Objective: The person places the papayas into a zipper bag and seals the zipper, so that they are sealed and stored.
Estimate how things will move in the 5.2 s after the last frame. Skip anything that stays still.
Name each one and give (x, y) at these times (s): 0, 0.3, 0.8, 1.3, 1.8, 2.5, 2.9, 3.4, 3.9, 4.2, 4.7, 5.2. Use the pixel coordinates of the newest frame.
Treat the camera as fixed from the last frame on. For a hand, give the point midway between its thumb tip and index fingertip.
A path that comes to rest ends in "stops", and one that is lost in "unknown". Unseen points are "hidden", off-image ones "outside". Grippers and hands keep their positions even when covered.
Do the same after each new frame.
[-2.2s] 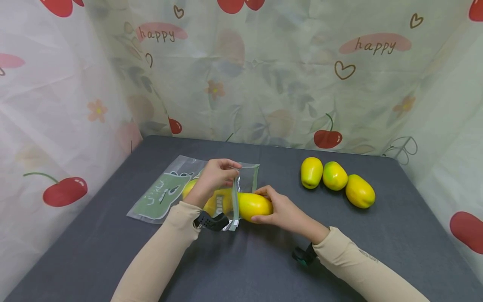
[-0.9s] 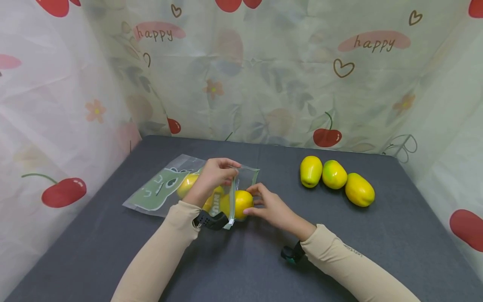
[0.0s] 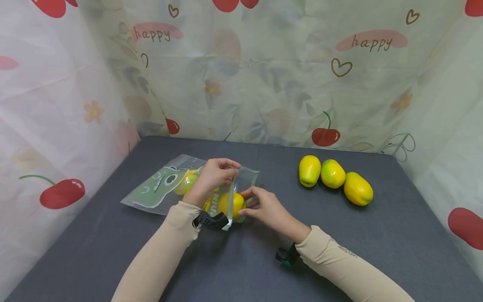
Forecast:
yellow papaya: (230, 206) (228, 206) (224, 208) (220, 208) (218, 207) (225, 201) stops
yellow papaya: (203, 200) (198, 198) (193, 194) (190, 193) stops
yellow papaya: (187, 183) (186, 182) (189, 178) (192, 176) stops
right hand: (239, 203) (238, 204) (237, 211) (237, 215) (237, 217) (252, 202) (275, 187) (315, 172) (349, 165) (355, 167) (353, 175) (352, 179)

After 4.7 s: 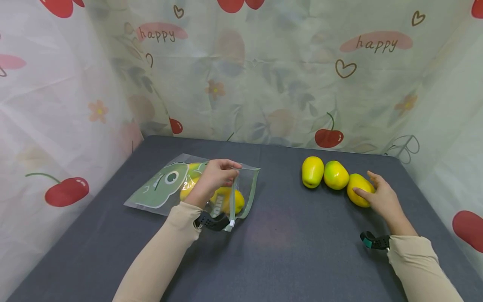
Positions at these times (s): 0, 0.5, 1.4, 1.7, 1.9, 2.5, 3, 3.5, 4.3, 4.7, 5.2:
yellow papaya: (228, 200) (228, 200) (228, 200) (228, 200) (228, 200) (228, 200) (228, 200) (228, 200) (218, 201) (207, 200) (193, 197)
yellow papaya: (361, 190) (361, 190) (363, 181) (357, 176) (350, 173) (321, 177) (292, 186) (264, 207) (252, 209) (246, 206) (239, 205)
yellow papaya: (192, 190) (192, 190) (192, 190) (192, 190) (192, 190) (192, 190) (192, 190) (192, 190) (183, 193) (177, 195) (171, 194)
right hand: (356, 177) (355, 181) (359, 172) (352, 169) (345, 167) (317, 173) (288, 184) (260, 203) (249, 208) (247, 204) (244, 199)

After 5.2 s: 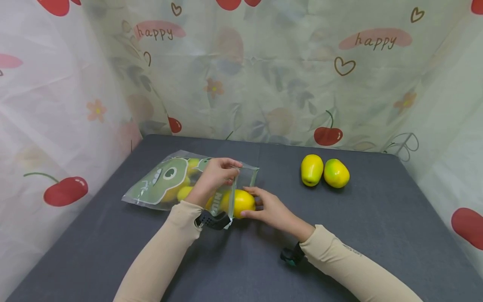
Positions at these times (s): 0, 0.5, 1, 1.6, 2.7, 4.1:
yellow papaya: (192, 196) (186, 197) (181, 197) stops
yellow papaya: (238, 204) (233, 205) (226, 206) (222, 206) (222, 201) (222, 201)
right hand: (243, 198) (241, 200) (239, 204) (238, 208) (298, 162) (335, 166)

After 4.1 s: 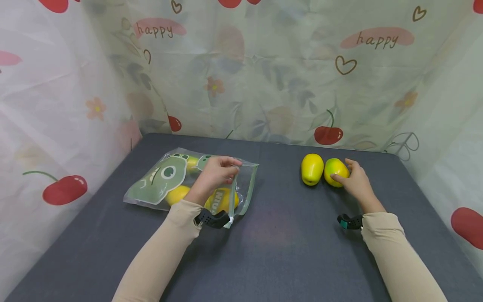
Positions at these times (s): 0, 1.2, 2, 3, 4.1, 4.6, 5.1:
yellow papaya: (223, 200) (223, 200) (223, 200) (223, 200) (219, 199) (216, 197) (210, 194)
yellow papaya with green tip: (337, 172) (340, 165) (324, 155) (276, 195) (253, 207) (246, 207) (237, 205)
right hand: (336, 165) (339, 160) (324, 154) (275, 194) (255, 202) (252, 200) (245, 198)

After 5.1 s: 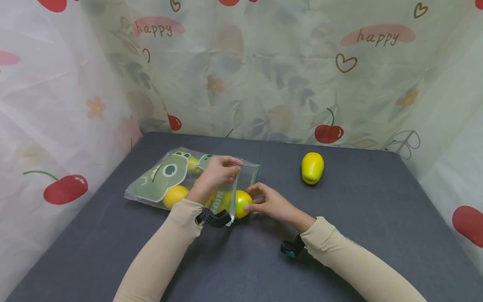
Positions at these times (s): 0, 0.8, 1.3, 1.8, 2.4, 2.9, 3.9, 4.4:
yellow papaya: (211, 194) (199, 182) stops
yellow papaya with green tip: (238, 204) (226, 203) (224, 196) stops
right hand: (245, 197) (239, 203) (244, 195) (276, 169) (309, 151) (314, 158) (311, 162) (309, 158)

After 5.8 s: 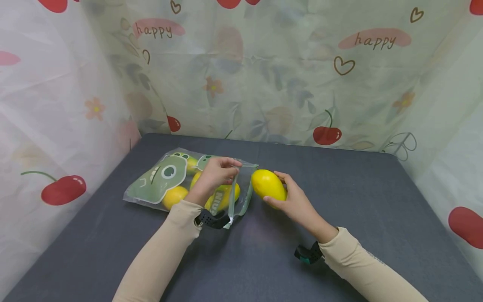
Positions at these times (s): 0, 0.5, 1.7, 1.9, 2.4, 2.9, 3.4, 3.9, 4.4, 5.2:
yellow papaya: (201, 184) (201, 184) (195, 180) (194, 179) stops
yellow papaya: (269, 186) (258, 203) (242, 205) (239, 205) (232, 205) (225, 205) stops
right hand: (269, 183) (257, 198) (244, 202) (244, 202) (244, 201) (238, 203) (236, 205) (249, 200) (259, 193) (257, 213)

